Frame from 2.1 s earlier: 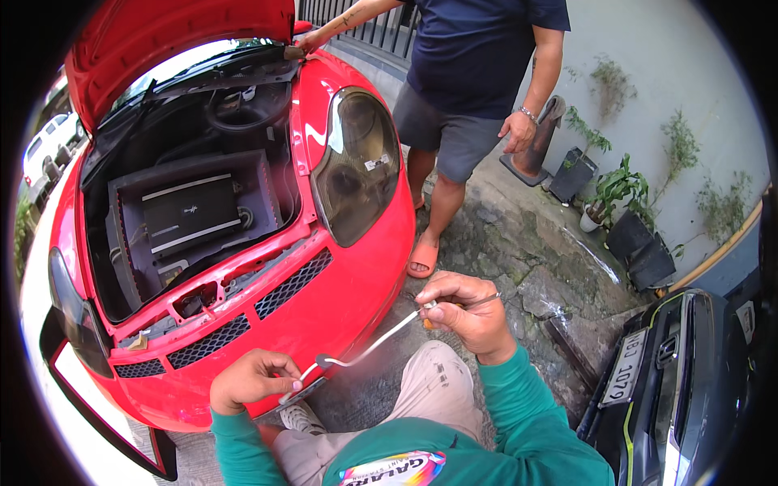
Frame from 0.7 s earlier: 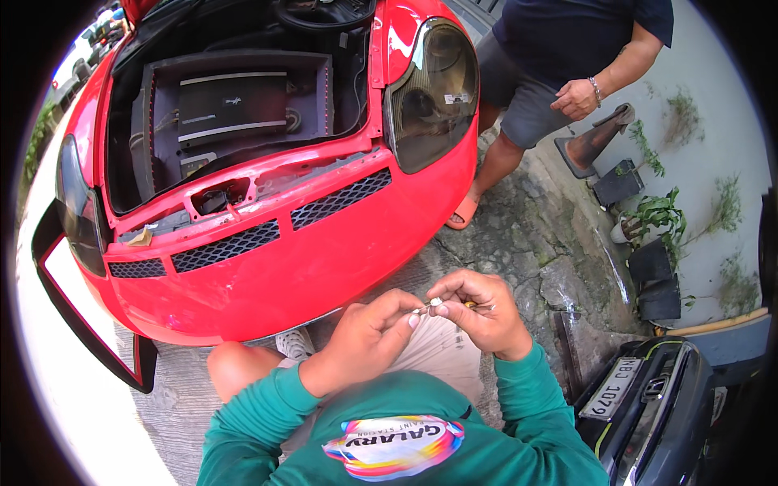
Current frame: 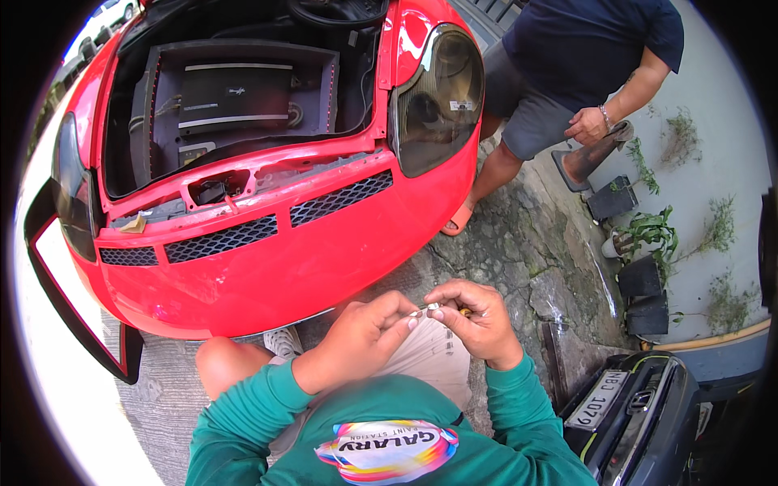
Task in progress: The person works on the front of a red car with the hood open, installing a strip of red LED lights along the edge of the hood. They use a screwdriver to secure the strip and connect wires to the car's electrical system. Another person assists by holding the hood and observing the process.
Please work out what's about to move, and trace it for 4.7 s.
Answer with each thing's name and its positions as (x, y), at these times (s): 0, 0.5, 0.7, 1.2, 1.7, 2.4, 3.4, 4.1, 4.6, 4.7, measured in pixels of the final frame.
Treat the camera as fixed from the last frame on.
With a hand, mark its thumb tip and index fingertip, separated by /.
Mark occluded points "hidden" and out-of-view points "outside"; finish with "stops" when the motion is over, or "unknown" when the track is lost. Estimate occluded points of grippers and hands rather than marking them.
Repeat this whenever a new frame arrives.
white cable with black grommet: (416, 313) (400, 341) (398, 337) (402, 341) (399, 330) (419, 307) (379, 312) (409, 297) (407, 291) (410, 289)
orange-handled screwdriver: (468, 312) (495, 287) (498, 283) (501, 291) (500, 284) (477, 298) (432, 338) (440, 315) (446, 297) (450, 299)
left hand: (414, 322)/(415, 316) (409, 326)/(424, 336) (411, 328)/(423, 338) (417, 339)/(427, 347) (413, 328)/(424, 336) (413, 318)/(425, 308) (392, 296)/(402, 271) (406, 303)/(416, 297) (401, 294)/(404, 300) (402, 295)/(404, 301)
right hand: (434, 314)/(431, 302) (477, 268)/(472, 257) (485, 261)/(480, 251) (491, 268)/(485, 255) (488, 261)/(482, 251) (448, 300)/(443, 284) (418, 321)/(404, 289) (428, 287)/(422, 263) (417, 298)/(409, 281) (419, 301)/(411, 280)

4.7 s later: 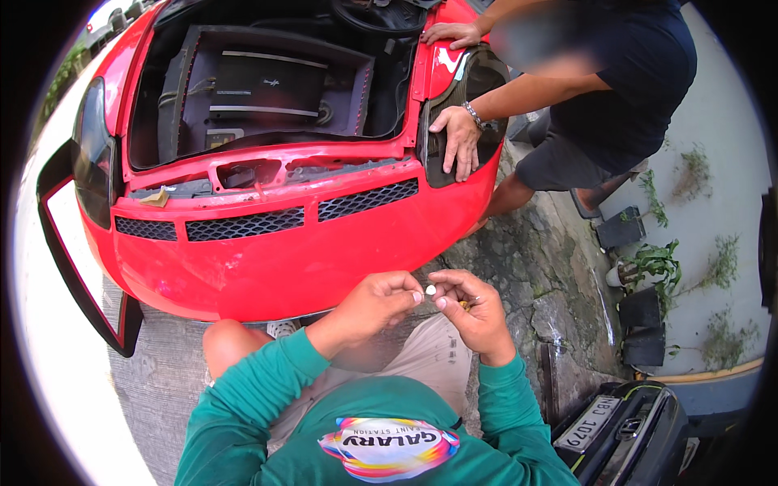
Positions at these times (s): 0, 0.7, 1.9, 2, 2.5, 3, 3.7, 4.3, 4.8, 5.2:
orange-handled screwdriver: (464, 304) (453, 299) (454, 302) (451, 302) (458, 302) (467, 306) (440, 320) (469, 291) (501, 296) (493, 299)
left hand: (419, 297)/(420, 303) (415, 292)/(415, 298) (414, 295)/(415, 300) (413, 295)/(415, 300) (416, 295)/(417, 300) (416, 299)/(417, 303) (417, 298)/(417, 302) (416, 305)/(422, 296) (407, 304)/(410, 299) (397, 298)/(397, 296)
right hand: (435, 303)/(429, 283) (426, 299)/(426, 287) (426, 300)/(424, 283) (425, 299)/(424, 284) (429, 298)/(424, 282) (435, 304)/(433, 279) (425, 295)/(418, 284) (447, 279)/(448, 271) (502, 265)/(503, 252) (501, 269)/(503, 255)

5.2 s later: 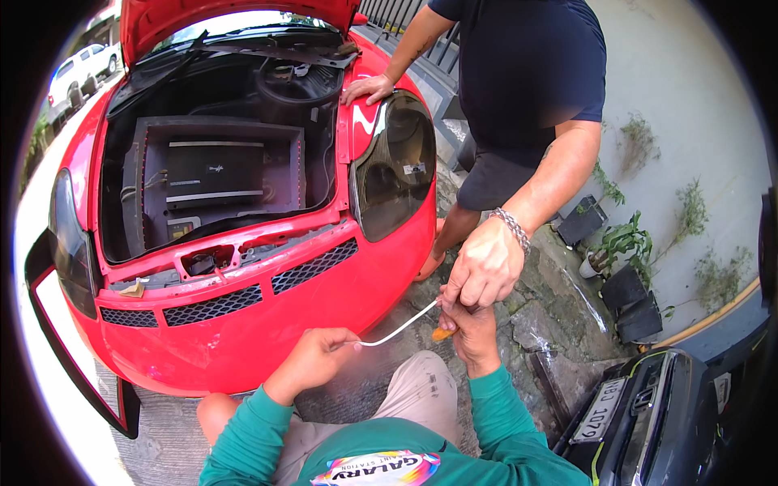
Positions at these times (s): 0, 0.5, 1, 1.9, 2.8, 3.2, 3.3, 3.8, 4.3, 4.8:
white cable with black grommet: (377, 343) (377, 346) (365, 323) (443, 308) (437, 314) (431, 317) (422, 322) (342, 319) (268, 290) (289, 311)
orange-handled screwdriver: (446, 332) (437, 350) (414, 362) (455, 339) (444, 342) (443, 342) (434, 346) (417, 334) (401, 334) (388, 297)
left hand: (357, 349)/(359, 347) (360, 350)/(360, 349) (360, 336)/(367, 336) (350, 334)/(363, 329) (352, 334)/(356, 342) (357, 341)/(365, 350) (360, 347)/(368, 350) (286, 319)/(294, 309) (218, 293)/(224, 286) (238, 306)/(248, 300)
right hand: (447, 302)/(447, 290) (440, 321)/(433, 304) (407, 336)/(397, 319) (457, 311)/(452, 305) (448, 319)/(445, 314) (438, 321)/(436, 317) (426, 326)/(424, 321) (400, 314)/(394, 299) (381, 325)/(376, 310) (369, 300)/(366, 287)

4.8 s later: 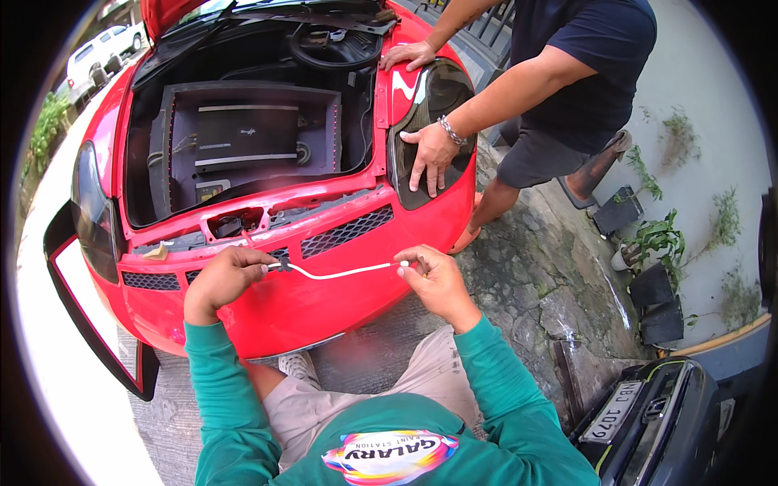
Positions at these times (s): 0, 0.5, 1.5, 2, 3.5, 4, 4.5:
white cable with black grommet: (316, 277) (343, 286) (375, 301) (372, 291) (369, 276) (329, 219) (330, 212)
orange-handled screwdriver: (421, 269) (459, 274) (478, 295) (480, 299) (465, 276) (416, 224) (409, 218)
left hand: (264, 270)/(275, 265) (297, 289)/(305, 286) (329, 305)/(339, 302) (326, 302)/(335, 303) (316, 276)/(322, 268) (241, 212)/(243, 197) (246, 216)/(243, 206)
right hand: (401, 270)/(398, 257) (434, 269)/(429, 261) (453, 295)/(449, 279) (463, 290)/(463, 254) (447, 265)/(440, 251) (400, 220)/(398, 213) (393, 220)/(390, 214)

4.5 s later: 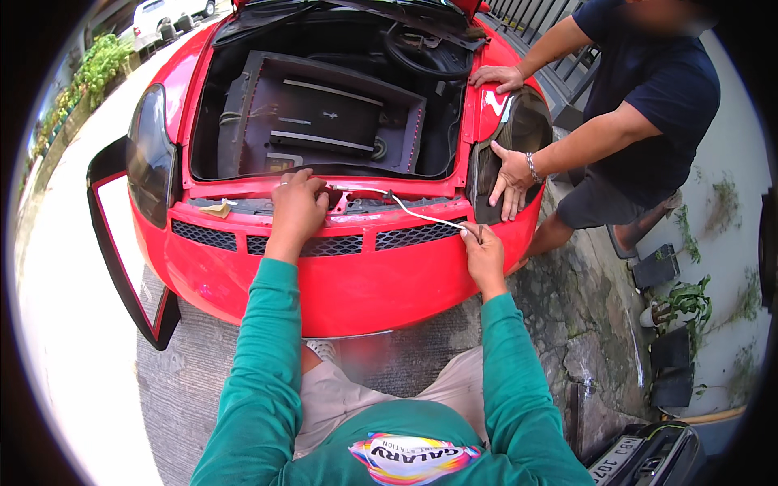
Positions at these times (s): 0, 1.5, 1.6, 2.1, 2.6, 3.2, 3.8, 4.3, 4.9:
white cable with black grommet: (408, 211) (409, 232) (410, 233) (416, 229) (415, 211) (408, 210) (406, 211) (405, 214) (406, 217)
orange-handled screwdriver: (480, 234) (484, 267) (485, 267) (488, 266) (484, 241) (475, 233) (472, 231) (471, 234) (487, 243)
left hand: (323, 195)/(321, 184) (326, 174)/(332, 179) (327, 174)/(333, 180) (331, 177)/(337, 181) (316, 187)/(317, 177) (316, 190)/(315, 181) (335, 198)/(336, 187) (340, 202)/(340, 195) (339, 200)/(338, 194)
right hand: (464, 232)/(462, 226) (460, 269)/(457, 273) (461, 268)/(457, 273) (464, 263)/(460, 267) (466, 239)/(466, 242) (459, 232)/(459, 232) (457, 231)/(457, 232) (454, 234)/(454, 233) (472, 243)/(468, 238)

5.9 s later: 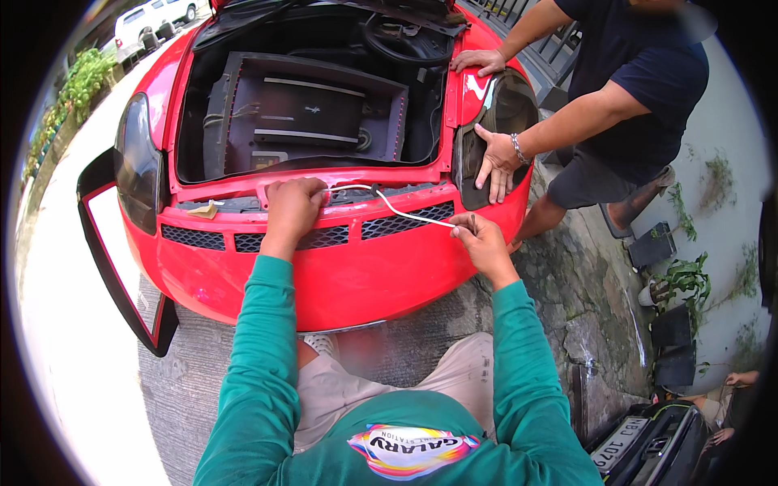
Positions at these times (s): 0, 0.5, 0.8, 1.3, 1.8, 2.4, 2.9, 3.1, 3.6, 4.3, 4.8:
white cable with black grommet: (390, 207) (388, 206) (386, 207) (385, 212) (381, 214) (381, 224) (393, 252) (375, 292) outside (276, 402) hidden
orange-handled screwdriver: (473, 226) (471, 226) (472, 229) (475, 230) (465, 246) (464, 255) (566, 298) (614, 404) outside outside outside
left hand: (321, 193)/(321, 189) (321, 192)/(321, 188) (319, 191)/(320, 187) (327, 186)/(328, 162) (414, 228)/(423, 220) (417, 240)/(424, 228) (537, 250)/(529, 244) (584, 229)/(553, 242) (497, 164)/(524, 208) (495, 20)/(507, 19) outside
right hand: (456, 229)/(451, 223) (453, 229)/(448, 221) (454, 234)/(449, 219) (455, 230)/(450, 222) (446, 231)/(447, 221) (437, 243)/(440, 232) (537, 293)/(543, 244) (594, 415)/(597, 333) outside outside outside

